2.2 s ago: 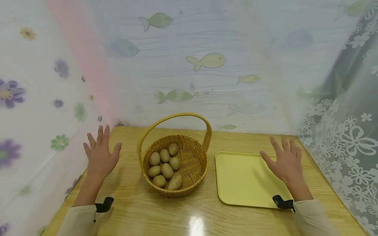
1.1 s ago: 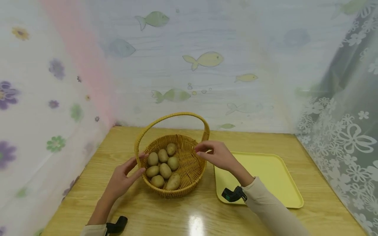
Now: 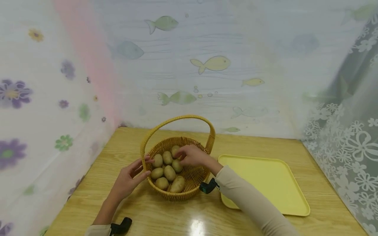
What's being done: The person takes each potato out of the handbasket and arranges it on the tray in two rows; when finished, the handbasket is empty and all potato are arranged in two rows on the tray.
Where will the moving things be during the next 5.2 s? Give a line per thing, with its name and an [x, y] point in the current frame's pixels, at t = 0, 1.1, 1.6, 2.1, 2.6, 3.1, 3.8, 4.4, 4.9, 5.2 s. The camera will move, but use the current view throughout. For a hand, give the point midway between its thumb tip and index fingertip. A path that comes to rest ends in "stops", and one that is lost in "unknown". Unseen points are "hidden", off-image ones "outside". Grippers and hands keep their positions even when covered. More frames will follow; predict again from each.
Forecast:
small round potato: [177, 165] [182, 166] [188, 158] [203, 156] [217, 156] [225, 156] [228, 161] stops
right hand: [175, 160] [179, 165] [183, 158] [198, 156] [213, 155] [221, 155] [224, 160] [223, 161] stops

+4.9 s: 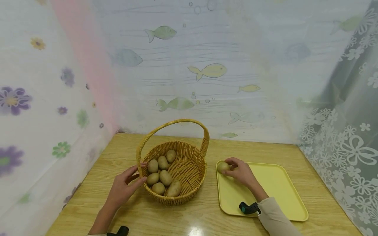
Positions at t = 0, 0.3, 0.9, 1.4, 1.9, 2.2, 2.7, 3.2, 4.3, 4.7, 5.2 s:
right hand: [222, 167] [223, 168] [223, 168] [221, 160] [207, 156] [196, 154] [183, 148] [174, 146] [167, 151] [169, 159] [170, 163]

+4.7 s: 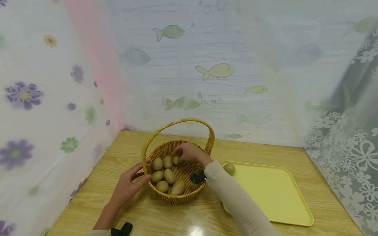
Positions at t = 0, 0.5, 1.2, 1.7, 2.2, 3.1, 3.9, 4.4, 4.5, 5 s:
brown oval potato: [177, 160] [179, 161] [178, 155] [179, 154] [184, 154] [198, 154] [217, 155] [226, 158] [228, 159] [236, 160]
right hand: [173, 157] [174, 162] [173, 155] [174, 154] [179, 154] [193, 153] [213, 154] [222, 158] [224, 158] [232, 159]

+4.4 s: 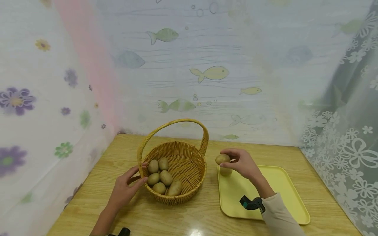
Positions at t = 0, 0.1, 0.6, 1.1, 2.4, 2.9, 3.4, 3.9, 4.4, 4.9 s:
brown oval potato: [223, 159] [224, 160] [233, 161] [238, 164] [241, 170] stops
right hand: [218, 159] [220, 159] [228, 160] [233, 163] [237, 169] [238, 167] [225, 157] [202, 151] [184, 148] [175, 150]

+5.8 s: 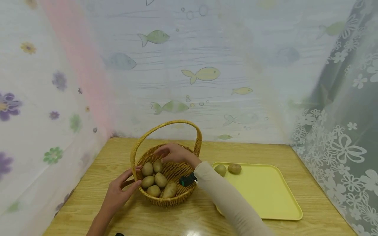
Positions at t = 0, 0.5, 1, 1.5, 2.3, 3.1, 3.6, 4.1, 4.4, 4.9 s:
oblong tan potato: [158, 166] [158, 166] [160, 168] [161, 167] [164, 161] [168, 159] [174, 159] [181, 160] [185, 160] [192, 160]
right hand: [156, 158] [156, 162] [158, 169] [157, 167] [159, 162] [164, 160] [168, 160] [175, 160] [179, 160] [187, 160]

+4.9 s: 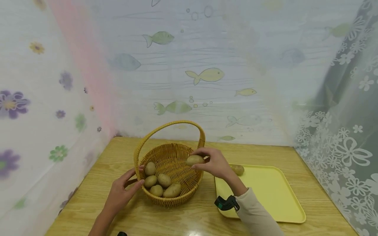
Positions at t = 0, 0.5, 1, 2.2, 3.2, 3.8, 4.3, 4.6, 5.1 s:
oblong tan potato: [196, 161] [202, 161] [215, 162] [239, 162] [251, 165] [253, 167] [254, 170] stops
right hand: [190, 161] [198, 160] [210, 161] [234, 161] [247, 163] [249, 165] [251, 168] stops

